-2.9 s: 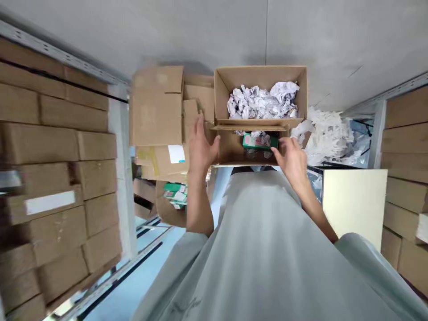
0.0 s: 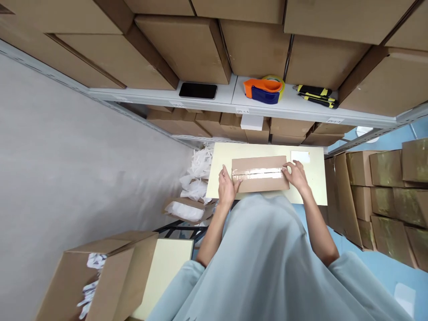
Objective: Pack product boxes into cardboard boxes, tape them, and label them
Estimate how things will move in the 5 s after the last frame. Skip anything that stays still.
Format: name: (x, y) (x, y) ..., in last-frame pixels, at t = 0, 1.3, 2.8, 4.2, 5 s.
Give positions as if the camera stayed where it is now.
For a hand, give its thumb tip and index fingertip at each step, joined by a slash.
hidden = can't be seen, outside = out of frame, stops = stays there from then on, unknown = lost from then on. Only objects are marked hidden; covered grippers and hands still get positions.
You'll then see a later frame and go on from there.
orange and blue tape dispenser: (264, 90) (264, 90) (246, 169) (252, 190) (248, 180)
left hand: (240, 179)/(229, 167) (247, 151)/(248, 153) (245, 189)/(246, 184) (226, 204)/(229, 203) (224, 181)/(227, 183)
right hand: (283, 167)/(283, 166) (274, 136)/(272, 130) (243, 184)/(242, 175) (263, 196)/(262, 197) (252, 194)/(261, 189)

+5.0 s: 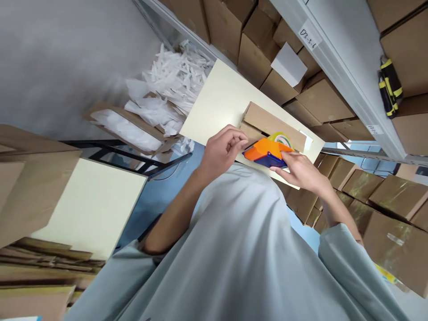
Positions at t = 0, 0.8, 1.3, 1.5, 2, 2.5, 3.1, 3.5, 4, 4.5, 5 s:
small brown cardboard box: (271, 136) (271, 136) (266, 138) (267, 137) (255, 134) stops
orange and blue tape dispenser: (270, 152) (271, 136) (270, 135) (272, 136) (300, 154) (318, 171) (303, 166) (303, 167) (300, 166) (332, 122) (351, 39)
left hand: (249, 140)/(245, 143) (232, 121)/(232, 124) (241, 122)/(234, 118) (243, 122)/(240, 123) (243, 126)/(240, 128) (243, 128)/(242, 127) (224, 116)/(224, 116) (223, 114)/(222, 116) (225, 116)/(224, 116) (304, 124)/(313, 109) (327, 94)/(346, 67)
right hand: (270, 170)/(279, 167) (273, 144)/(280, 151) (270, 143)/(282, 151) (271, 146)/(281, 153) (296, 160)/(305, 165) (315, 158)/(318, 167) (304, 158)/(303, 162) (300, 173)/(301, 172) (287, 171)/(289, 170) (326, 130)/(330, 123) (345, 56)/(350, 44)

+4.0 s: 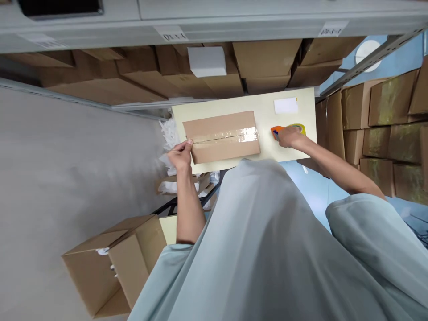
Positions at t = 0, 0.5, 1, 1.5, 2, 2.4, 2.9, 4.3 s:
small brown cardboard box: (221, 137) (221, 137) (221, 137) (222, 135) (225, 136) (218, 131) (213, 133) (210, 129)
orange and blue tape dispenser: (288, 133) (260, 69) outside outside outside outside outside (246, 171)
left hand: (190, 141)/(190, 141) (221, 105)/(216, 82) (213, 53)/(200, 2) (190, 141)/(188, 137) (197, 136)/(198, 139) (184, 137)/(182, 131) (189, 158)/(190, 150) (248, 211)/(248, 204)
right hand: (277, 147)/(280, 145) (258, 85)/(264, 71) outside (239, 137)/(253, 119) (248, 126)/(251, 123) (250, 126)/(252, 129) (253, 145)/(249, 146) (248, 213)/(238, 193)

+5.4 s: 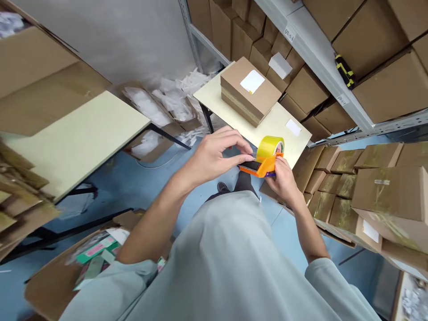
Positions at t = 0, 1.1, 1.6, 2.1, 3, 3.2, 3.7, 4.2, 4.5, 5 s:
small brown cardboard box: (249, 90) (249, 90) (243, 81) (252, 86) (243, 86) (244, 86) (243, 86) (229, 90) (230, 85) (239, 88)
orange and blue tape dispenser: (265, 158) (273, 138) (271, 138) (267, 138) (271, 131) (276, 134) (273, 111) (253, 119) (246, 118) (243, 123)
left hand: (255, 155)/(249, 153) (246, 116)/(245, 117) (255, 103)/(248, 107) (258, 103)/(250, 104) (243, 103)/(233, 101) (244, 104)/(233, 99) (244, 104)/(233, 99) (221, 99)/(213, 85) (251, 84)/(244, 73) (261, 101)/(256, 92)
right hand: (263, 172)/(261, 167) (268, 140)/(270, 140) (266, 141)/(266, 141) (270, 142)/(265, 142) (276, 134)/(271, 133) (280, 138)/(276, 138) (276, 114)/(274, 116) (257, 123)/(253, 124) (249, 122)/(243, 119) (246, 127)/(239, 126)

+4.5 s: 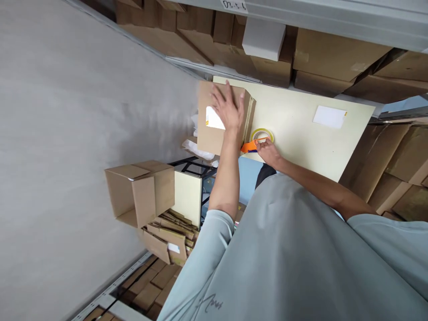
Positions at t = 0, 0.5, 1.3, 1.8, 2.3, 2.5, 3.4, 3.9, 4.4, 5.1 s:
small brown cardboard box: (223, 119) (230, 125) (238, 132) (239, 137) (236, 136) (234, 137) (217, 156) (234, 142) (245, 136) (236, 139)
orange and blue tape dispenser: (258, 142) (257, 150) (291, 102) (295, 120) (293, 129) (292, 134) outside outside stops
left hand: (242, 98)/(228, 86) (264, 119)/(253, 105) (276, 137)/(268, 125) (278, 155)/(274, 149) (272, 153)/(273, 148) (271, 154)/(274, 149) (281, 25)/outside (261, 128)/(263, 115) (263, 138)/(263, 128) (269, 138)/(270, 128)
right hand: (262, 148)/(256, 142) (262, 155)/(256, 152) (293, 108)/(295, 109) (303, 120)/(300, 123) (292, 141)/(294, 135) (291, 143)/(293, 140) outside (307, 16)/outside (275, 152)/(268, 147) (271, 140)/(269, 138)

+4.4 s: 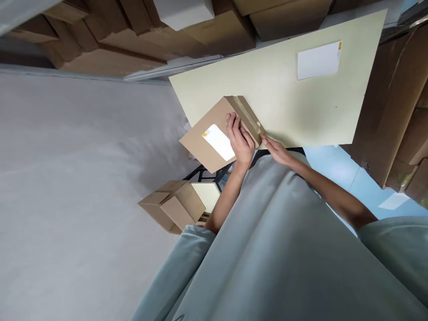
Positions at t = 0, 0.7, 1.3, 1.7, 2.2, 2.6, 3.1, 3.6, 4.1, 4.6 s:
small brown cardboard box: (222, 134) (214, 141) (217, 131) (242, 109) stops
white label with yellow corner: (319, 61) (319, 61) (319, 61) (319, 61) (319, 61) (319, 61) (320, 57) (328, 53) (357, 49) (363, 53)
left hand: (243, 127)/(239, 114) (247, 125)/(246, 112) (198, 157)/(216, 148) (214, 127)/(224, 122) (232, 114)/(210, 85) (315, 83)/(305, 64) (301, 70)/(301, 69) (328, 77)/(335, 54) (328, 93)/(331, 59) (324, 92)/(331, 60)
right hand: (263, 138)/(258, 132) (253, 125)/(255, 120) (257, 146)/(259, 131) (273, 133)/(280, 124) (307, 118)/(309, 110) (331, 74)/(332, 71) (327, 74)/(326, 68) (325, 52)/(328, 55) (376, 38)/(364, 53) (379, 47)/(363, 64)

